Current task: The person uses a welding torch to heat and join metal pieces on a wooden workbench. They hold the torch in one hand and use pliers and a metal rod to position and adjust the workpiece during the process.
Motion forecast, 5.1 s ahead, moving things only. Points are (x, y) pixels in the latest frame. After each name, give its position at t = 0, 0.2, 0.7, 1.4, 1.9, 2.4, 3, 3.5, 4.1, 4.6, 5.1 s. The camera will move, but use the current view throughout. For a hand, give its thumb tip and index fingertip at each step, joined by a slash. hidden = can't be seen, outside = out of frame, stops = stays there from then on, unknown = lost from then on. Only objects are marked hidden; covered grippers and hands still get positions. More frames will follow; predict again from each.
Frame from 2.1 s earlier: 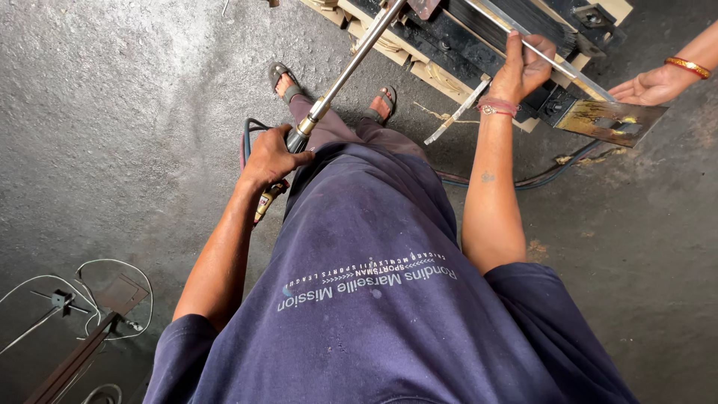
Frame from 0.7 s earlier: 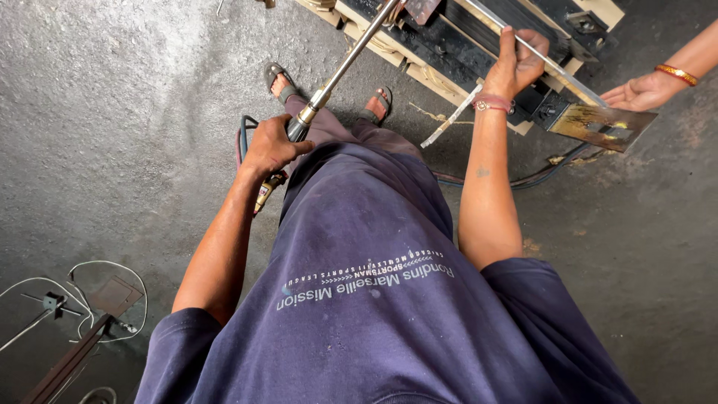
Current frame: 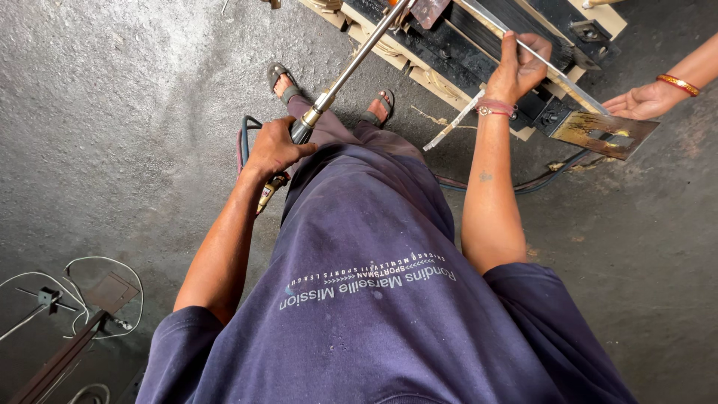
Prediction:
brass and steel welding torch: (323, 102) (322, 103) (320, 102) (322, 102) (320, 102) (309, 108) (307, 107) (308, 108) (201, 119) (155, 128) (158, 131)
thin metal filler rod: (518, 42) (519, 40) (522, 31) (517, 25) (519, 12) (531, 12) outside outside outside outside outside
left hand: (314, 150)/(298, 140) (314, 151)/(297, 139) (314, 151)/(296, 135) (316, 151)/(296, 135) (316, 153)/(298, 137) (310, 154)/(289, 139) (307, 154)/(287, 143) (307, 155)/(287, 141) (235, 146)/(216, 142) (207, 146)/(191, 145) (208, 147)/(193, 145)
right hand: (514, 32)/(520, 38) (513, 31)/(520, 38) (523, 29)/(532, 34) (516, 21)/(523, 26) (511, 6)/(522, 12) (523, 4)/(537, 10) outside outside outside outside outside

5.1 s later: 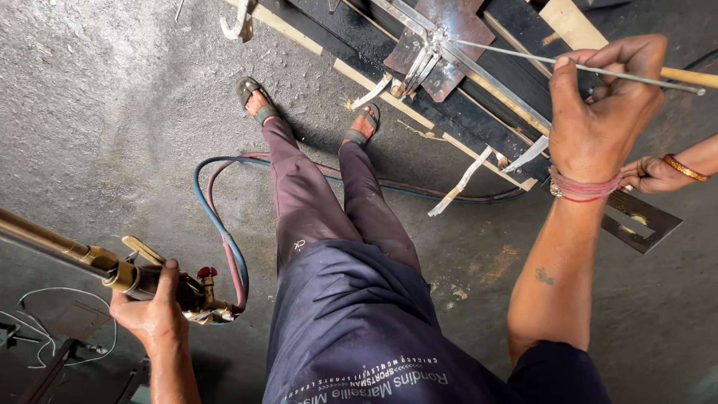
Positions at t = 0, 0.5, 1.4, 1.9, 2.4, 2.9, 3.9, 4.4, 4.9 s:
brass and steel welding torch: (103, 260) (112, 252) (115, 242) (105, 241) (109, 241) (111, 240) (90, 237) (102, 235) (92, 251)
thin metal filler rod: (574, 66) (577, 66) (577, 75) (576, 85) (573, 87) (568, 81) hidden hidden hidden
left hand: (170, 262)/(151, 261) (177, 257)/(158, 256) (179, 252)/(161, 251) (175, 250)/(160, 250) (178, 251)/(161, 250) (180, 251)/(164, 251) (172, 247)/(150, 245) (175, 245)/(158, 245) (167, 258)/(153, 260)
right hand: (569, 67)/(596, 68) (569, 66)/(597, 71) (568, 76)/(592, 76) (565, 89)/(589, 88) (564, 88)/(589, 89) (554, 83)/(570, 79) unknown

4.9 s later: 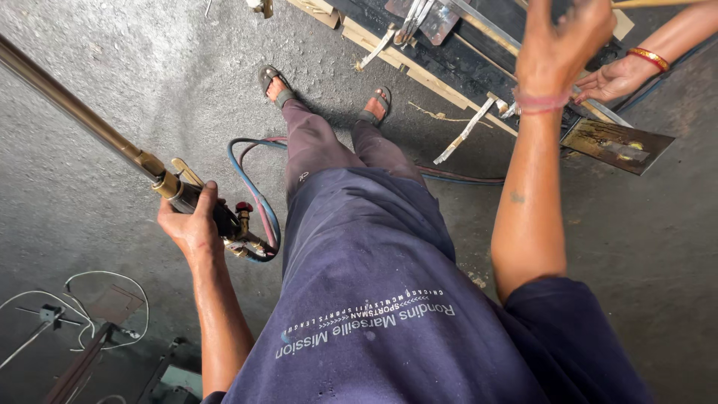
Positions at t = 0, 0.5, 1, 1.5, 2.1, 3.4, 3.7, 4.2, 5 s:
brass and steel welding torch: (151, 168) (176, 168) (198, 139) (200, 89) (200, 71) (137, 126) (145, 123) (28, 18) (69, 14)
thin metal filler rod: hidden (309, 108) (262, 120) (215, 107) (225, 93) hidden hidden hidden hidden
red-handled pliers: hidden hidden outside outside outside (404, 1) outside (478, 59) (454, 16)
left hand: (211, 184)/(199, 186) (218, 174)/(198, 172) (239, 148)/(214, 154) (246, 131)/(216, 127) (245, 139)/(211, 110) outside outside (457, 87)/(459, 63) (400, 15)/outside

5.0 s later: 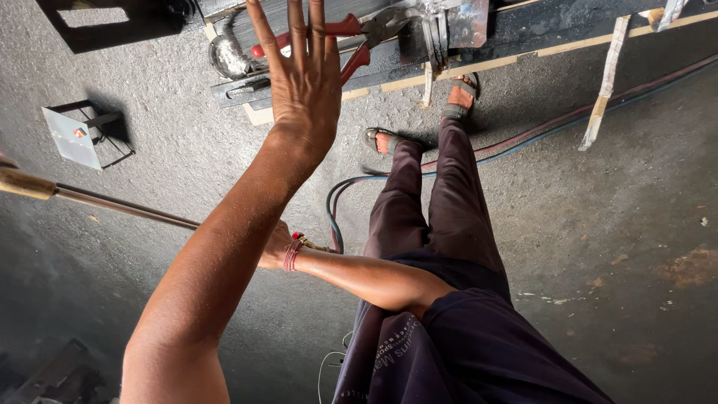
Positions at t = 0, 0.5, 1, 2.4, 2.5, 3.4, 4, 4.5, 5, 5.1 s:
brass and steel welding torch: (185, 222) (201, 215) (204, 204) (202, 182) (199, 177) (219, 182) (212, 202) (216, 228) (234, 268) (244, 264)
thin metal filler rod: hidden hidden hidden hidden hidden hidden (239, 212) (224, 223) (341, 190) (381, 177)
red-handled pliers: (353, 34) (350, 29) (356, 9) outside outside hidden hidden hidden hidden hidden
left hand: (306, 85)/(323, 20) (319, 81)/(314, 34) (321, 62)/(327, 29) (299, 10)/outside (307, 11)/(308, 0) unknown
right hand: (236, 250)/(245, 241) (243, 241)/(246, 226) (248, 236)/(249, 217) (271, 223)/(277, 218) (271, 225)/(279, 221) (244, 229)/(259, 225) (206, 221)/(231, 221) (208, 249)/(225, 241) (333, 181)/(340, 181) (365, 171)/(375, 167)

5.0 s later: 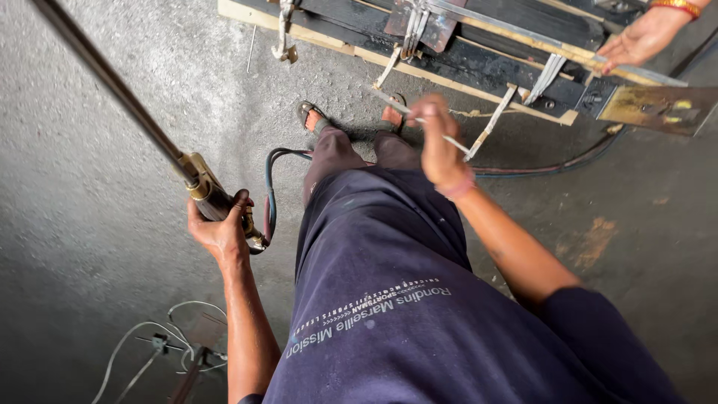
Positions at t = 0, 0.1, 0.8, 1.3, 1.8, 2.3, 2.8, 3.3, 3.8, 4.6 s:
brass and steel welding torch: (188, 171) (198, 173) (227, 188) (237, 177) (231, 175) (235, 174) (239, 171) (241, 169) (238, 173) (238, 179)
thin metal filler rod: (417, 119) (468, 121) outside outside outside outside outside outside outside hidden
left hand: (245, 193)/(216, 191) (248, 192)/(225, 194) (266, 206)/(250, 206) (275, 201)/(264, 199) (272, 200)/(261, 195) (273, 198)/(263, 191) (276, 197)/(266, 190) (276, 197)/(266, 193) (273, 198)/(258, 197) (273, 200)/(258, 203)
right hand: (430, 101)/(411, 113) (465, 106)/(461, 111) outside outside outside outside outside outside outside outside

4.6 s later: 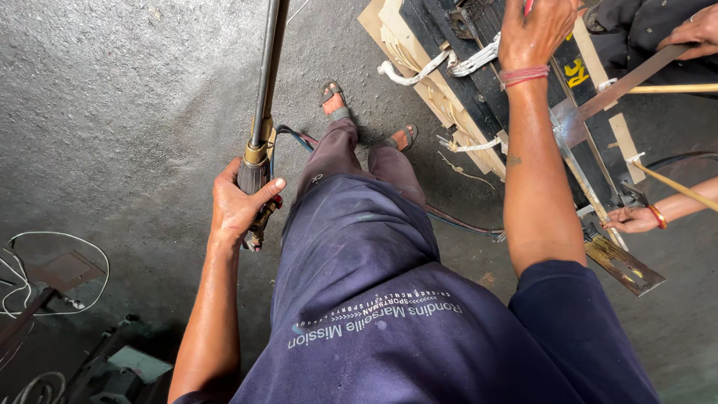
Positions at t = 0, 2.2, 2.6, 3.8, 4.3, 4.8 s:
brass and steel welding torch: (257, 140) (269, 137) (277, 135) (345, 160) (355, 161) (356, 164)
thin metal filler rod: hidden hidden hidden (554, 201) (549, 193) (549, 173)
left hand: (284, 181)/(263, 174) (289, 181)/(266, 174) (287, 187)/(268, 173) (321, 213)/(304, 187) (334, 215)/(313, 196) (338, 223)/(319, 200)

